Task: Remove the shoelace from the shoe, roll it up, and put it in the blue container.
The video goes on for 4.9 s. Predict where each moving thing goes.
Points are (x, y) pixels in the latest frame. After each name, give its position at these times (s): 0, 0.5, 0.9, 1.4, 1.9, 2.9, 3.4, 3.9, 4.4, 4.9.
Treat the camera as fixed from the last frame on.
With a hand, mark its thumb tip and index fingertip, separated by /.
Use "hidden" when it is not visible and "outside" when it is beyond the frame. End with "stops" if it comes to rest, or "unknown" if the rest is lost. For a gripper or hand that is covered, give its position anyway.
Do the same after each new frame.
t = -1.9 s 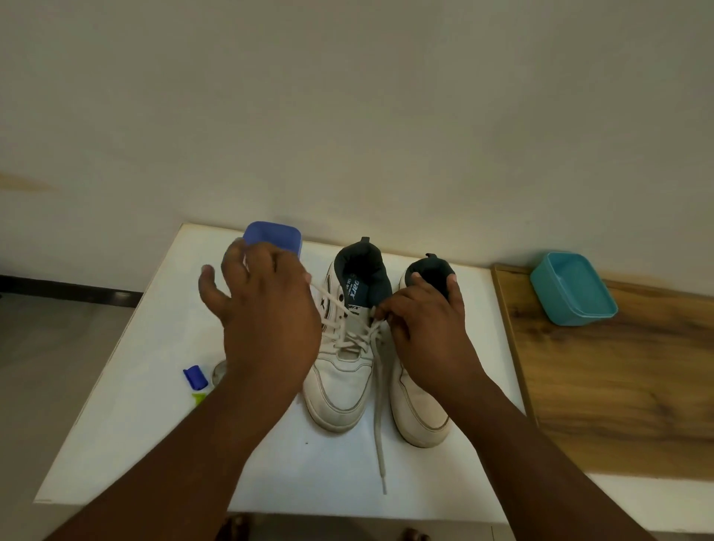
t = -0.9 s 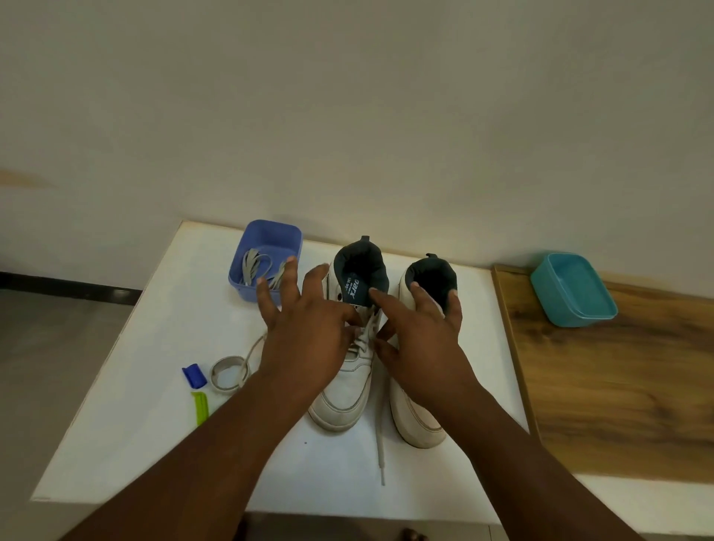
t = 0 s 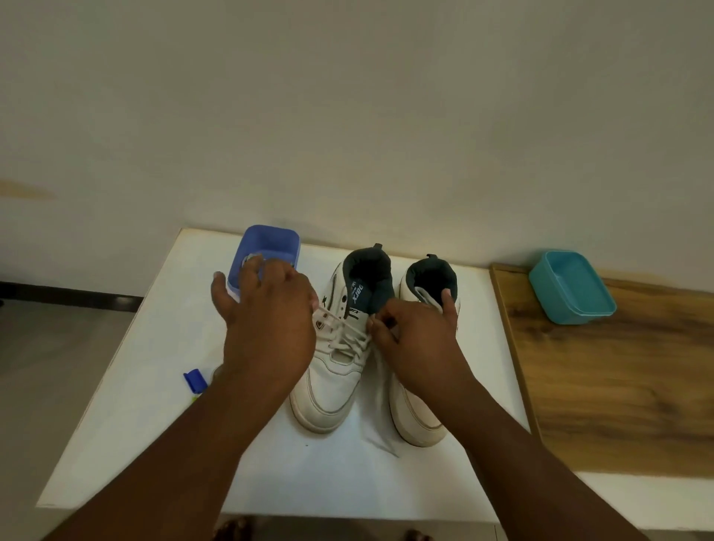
white shoelace: (347, 332) (358, 340) (344, 324) (355, 339) (356, 347) (350, 352) (366, 342) (374, 335) (376, 334) (368, 339)
white sneaker with dark lining: (341, 340) (349, 346) (339, 335) (350, 340) (353, 342) (355, 346) stops
left hand: (306, 306)/(301, 281) (348, 314)/(351, 310) (280, 264)/(285, 271) (350, 322)/(350, 318) (328, 351)/(307, 365) (345, 303)/(332, 328) stops
right hand: (376, 313)/(379, 326) (382, 311)/(372, 316) (385, 313)/(370, 314) (377, 314)/(375, 319) (381, 318)/(372, 319) (355, 339)/(359, 333) (400, 322)/(398, 310) (443, 298)/(441, 289) (452, 295)/(447, 293) (402, 314)/(394, 313)

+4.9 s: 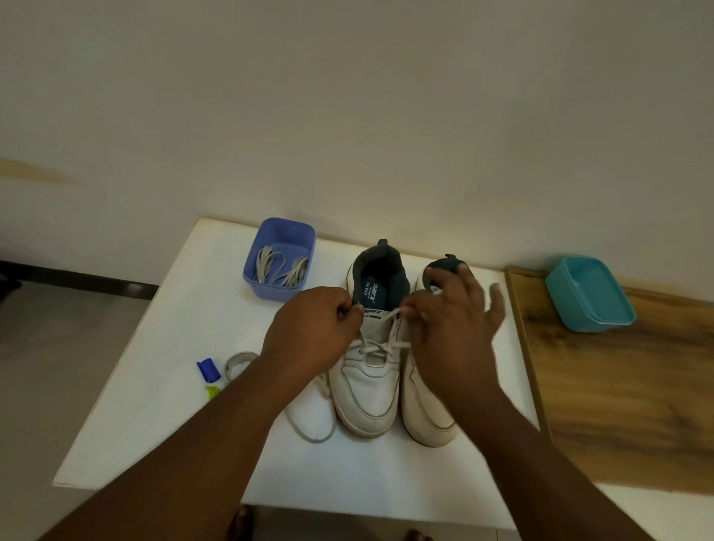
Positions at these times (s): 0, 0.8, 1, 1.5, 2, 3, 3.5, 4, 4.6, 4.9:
white shoelace: (379, 337) (380, 338) (385, 345) (385, 348) (368, 350) (367, 345) (366, 344) (367, 343) (370, 343) (373, 343)
left hand: (360, 303)/(346, 325) (359, 302)/(343, 325) (360, 303)/(343, 326) (374, 313)/(349, 331) (356, 311)/(343, 329) (357, 307)/(345, 327) stops
right hand: (415, 313)/(407, 312) (417, 313)/(411, 311) (448, 314)/(448, 314) (443, 317)/(440, 290) (382, 333)/(377, 339) (381, 337)/(375, 337) (383, 335)/(376, 335) (378, 340)/(371, 332) (389, 331)/(380, 333) (392, 328)/(384, 317)

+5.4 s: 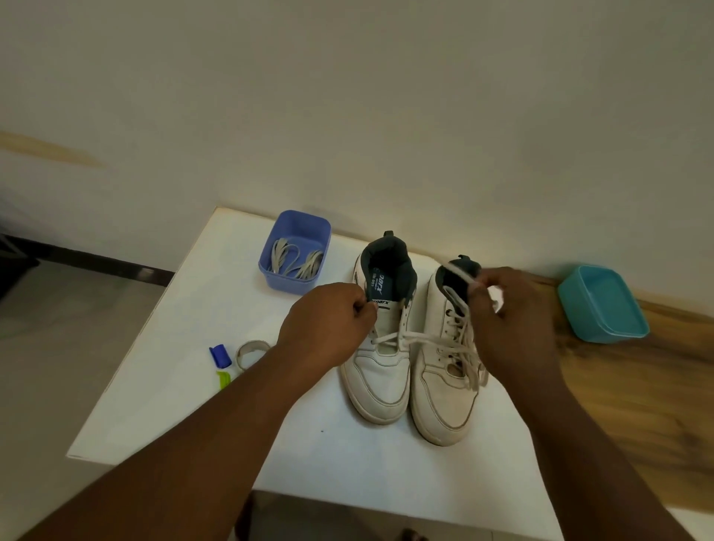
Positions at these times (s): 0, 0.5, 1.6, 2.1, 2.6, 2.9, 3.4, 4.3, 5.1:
white shoelace: (415, 338) (404, 343) (393, 339) (388, 339) (389, 338) (385, 336) (382, 329) (377, 312) (366, 339)
left hand: (372, 302)/(357, 322) (400, 326)/(392, 315) (361, 296)/(351, 287) (371, 287)/(363, 287) (378, 310)/(372, 304) (350, 268)/(348, 254) (328, 262)/(320, 255) (289, 231)/(297, 240) (319, 350)/(318, 335)
right hand: (482, 283)/(476, 290) (417, 321)/(412, 329) (419, 325)/(393, 313) (418, 327)/(392, 313) (420, 328)/(391, 315) (420, 328)/(393, 313) (419, 328)/(393, 312) (422, 329)/(395, 311) (398, 337)/(388, 302)

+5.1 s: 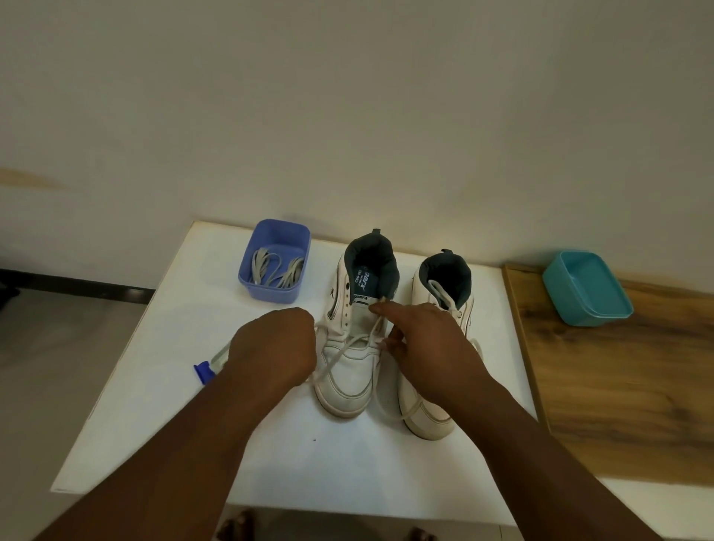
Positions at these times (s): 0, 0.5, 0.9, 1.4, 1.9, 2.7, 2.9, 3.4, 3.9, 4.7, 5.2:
white shoelace: (350, 342) (358, 341) (355, 344) (339, 351) (353, 354) (358, 353) (348, 353) (354, 351) (366, 349) (361, 350) (358, 343)
left hand: (304, 358)/(302, 343) (360, 357)/(329, 355) (353, 352)/(335, 350) (307, 394)/(310, 382) (340, 308)/(327, 318) (344, 302)/(338, 315) (345, 303)/(338, 321) (352, 305)/(345, 319) stops
right hand: (382, 339)/(369, 304) (375, 340)/(367, 305) (358, 340)/(368, 315) (362, 345)/(369, 318) (367, 330)/(371, 320) (373, 333)/(371, 329) (353, 341)/(354, 340) (363, 334)/(362, 328) (381, 329)/(374, 313) (371, 337)/(368, 339) (363, 338)/(360, 337)

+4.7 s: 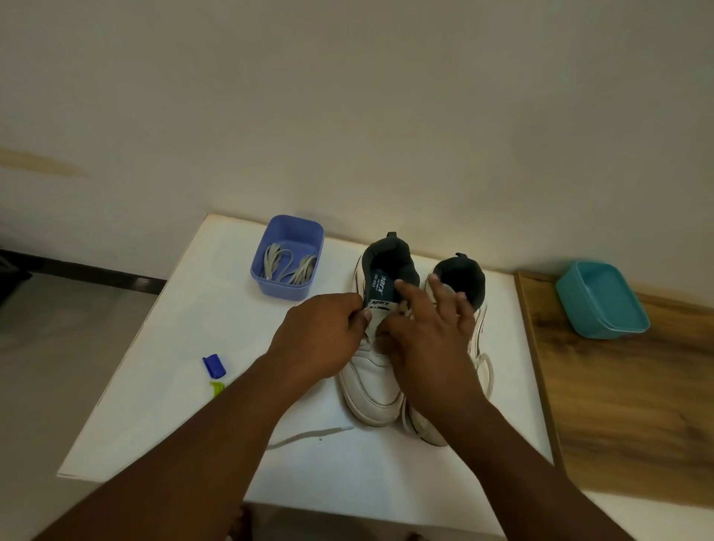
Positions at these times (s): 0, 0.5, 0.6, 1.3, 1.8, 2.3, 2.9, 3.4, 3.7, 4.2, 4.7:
white shoelace: (373, 351) (370, 345) (373, 350) (398, 332) (386, 341) (419, 323) (369, 322) (353, 336) (376, 314) (353, 288) (382, 319)
left hand: (368, 308)/(358, 324) (367, 309)/(357, 323) (369, 309)/(357, 324) (369, 309)/(357, 324) (369, 310)/(358, 326) (367, 309)/(358, 321) (403, 317)/(412, 271) (302, 222)/(314, 230) (392, 326)/(399, 309) (302, 237)/(317, 253) (403, 316)/(397, 326)
right hand: (384, 339)/(381, 341) (375, 340)/(372, 339) (383, 339)/(381, 342) (422, 324)/(414, 318) (395, 336)/(392, 336) (478, 291)/(476, 288) (391, 303)/(375, 291) (400, 332)/(395, 315) (402, 318)/(394, 312) (408, 313)/(394, 285) (407, 338)/(407, 337)

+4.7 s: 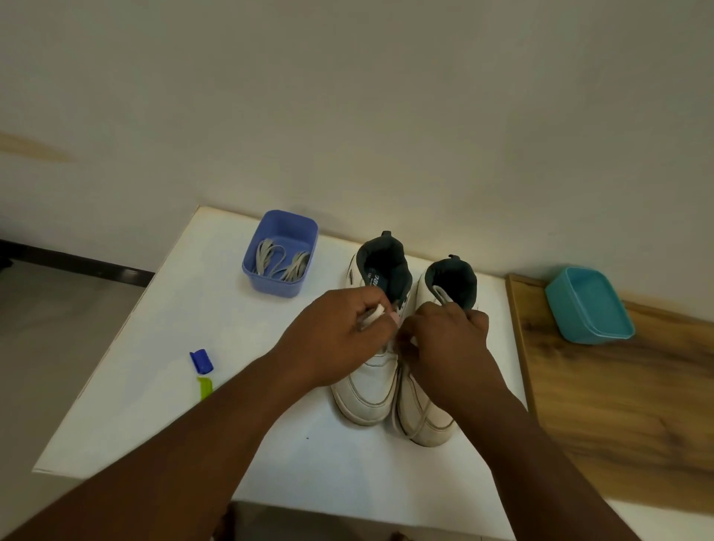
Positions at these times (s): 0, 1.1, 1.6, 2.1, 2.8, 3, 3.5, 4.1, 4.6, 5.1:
white shoelace: (375, 316) (400, 386) (403, 355) (444, 301) (431, 295) (442, 286) (466, 296) (393, 279) (439, 277) hidden
left hand: (396, 313)/(389, 323) (403, 357)/(379, 308) (399, 358)/(378, 310) (397, 360)/(381, 304) (396, 361)/(382, 305) (398, 359)/(384, 302) (400, 343)/(395, 342) (396, 294)/(389, 311) (392, 291)/(444, 307) unknown
right hand: (398, 336)/(399, 334) (399, 341)/(396, 329) (410, 317)/(410, 302) (496, 274)/(498, 270) (450, 289)/(450, 282) (472, 276)/(472, 275) (512, 268)/(516, 256) (396, 320)/(411, 251) (474, 295)/(449, 290) unknown

